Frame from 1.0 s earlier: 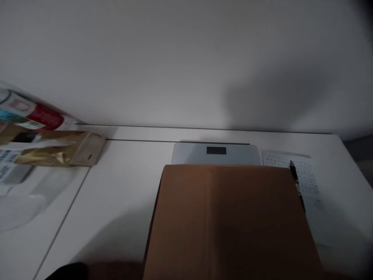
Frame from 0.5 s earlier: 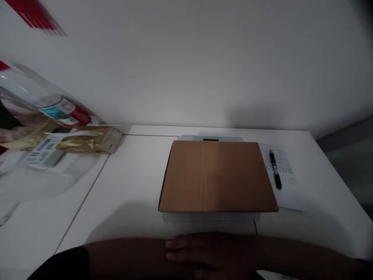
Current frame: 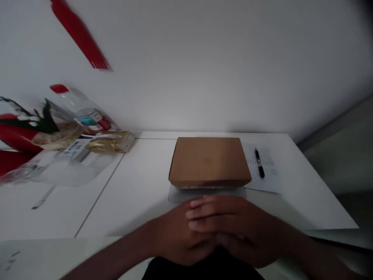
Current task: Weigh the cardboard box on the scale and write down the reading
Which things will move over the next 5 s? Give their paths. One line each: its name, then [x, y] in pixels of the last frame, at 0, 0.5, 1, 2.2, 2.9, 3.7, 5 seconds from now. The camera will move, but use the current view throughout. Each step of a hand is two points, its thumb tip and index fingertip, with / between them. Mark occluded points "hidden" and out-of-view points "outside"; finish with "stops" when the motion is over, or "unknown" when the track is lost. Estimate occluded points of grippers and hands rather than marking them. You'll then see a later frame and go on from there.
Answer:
brown cardboard box: [209, 162] [209, 162] [209, 162] [170, 158] [130, 175] [130, 178] [122, 181]
left hand: [212, 236]/[227, 234] [157, 160]/[155, 143] [179, 165]/[174, 149] [122, 173]/[116, 153] [60, 210]/[49, 189] [64, 211]/[36, 195] [281, 261]/[291, 254]
right hand: [219, 244]/[191, 230] [260, 161]/[256, 146] [243, 166]/[241, 151] [196, 156]/[197, 140] [142, 170]/[151, 153] [146, 171]/[155, 156] [251, 179]/[256, 187]

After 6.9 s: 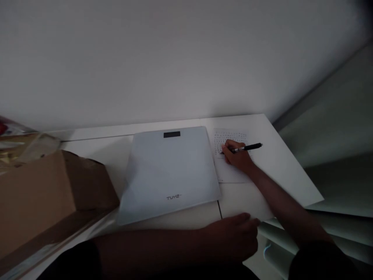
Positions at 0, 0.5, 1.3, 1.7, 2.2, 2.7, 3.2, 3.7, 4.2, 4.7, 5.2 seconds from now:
black pen: [242, 149] [240, 150] [240, 148] [240, 148] [241, 148] [241, 147] [246, 156] [235, 151] [233, 153] stops
left hand: [253, 249]/[254, 241] [251, 248]/[254, 240] [252, 249]/[254, 240] [252, 248]/[255, 241] [252, 247]/[254, 240] [252, 248]/[253, 240] [252, 246]/[253, 241] [250, 246]/[253, 242] [251, 249]/[266, 247] [252, 265]/[257, 263] outside
right hand: [221, 146]/[226, 154] [220, 147]/[225, 155] [221, 147]/[226, 155] [221, 146]/[226, 155] [221, 146]/[225, 154] [222, 147]/[226, 155] [225, 143]/[228, 145] [236, 141]/[229, 135] [236, 144]/[226, 137] [242, 141]/[233, 130] [152, 196]/[118, 196]

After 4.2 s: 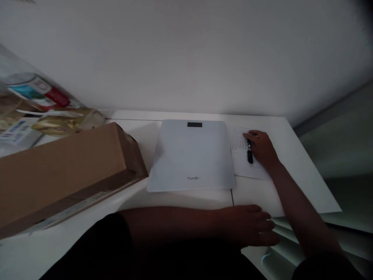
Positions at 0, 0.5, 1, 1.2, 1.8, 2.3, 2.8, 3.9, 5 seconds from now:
brown cardboard box: [73, 173] [73, 173] [73, 173] [73, 173] [97, 165] [100, 165] [95, 167] [130, 146] [196, 148]
left hand: [260, 238]/[275, 239] [261, 250]/[264, 251] [176, 246]/[185, 235] [57, 269]/[61, 251] outside outside outside [34, 189]/[20, 155] [150, 161]/[145, 139]
right hand: [254, 142]/[244, 134] [261, 139]/[253, 127] [183, 168]/[160, 161] [125, 183]/[96, 166] [101, 168]/[120, 140] [103, 169]/[122, 147] [103, 169]/[121, 146] [168, 154]/[173, 125] [239, 155]/[235, 137]

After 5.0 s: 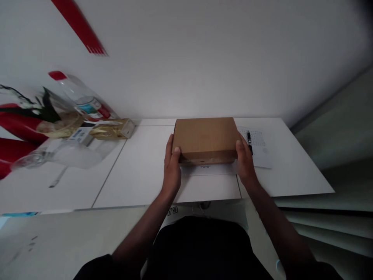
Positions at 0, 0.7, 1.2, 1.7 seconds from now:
left hand: [177, 147]/[172, 134] [176, 149]/[171, 135] [172, 151]/[152, 130] unknown
right hand: [238, 140]/[235, 132] [236, 141]/[235, 133] [257, 140]/[250, 124] [195, 194]/[171, 194]

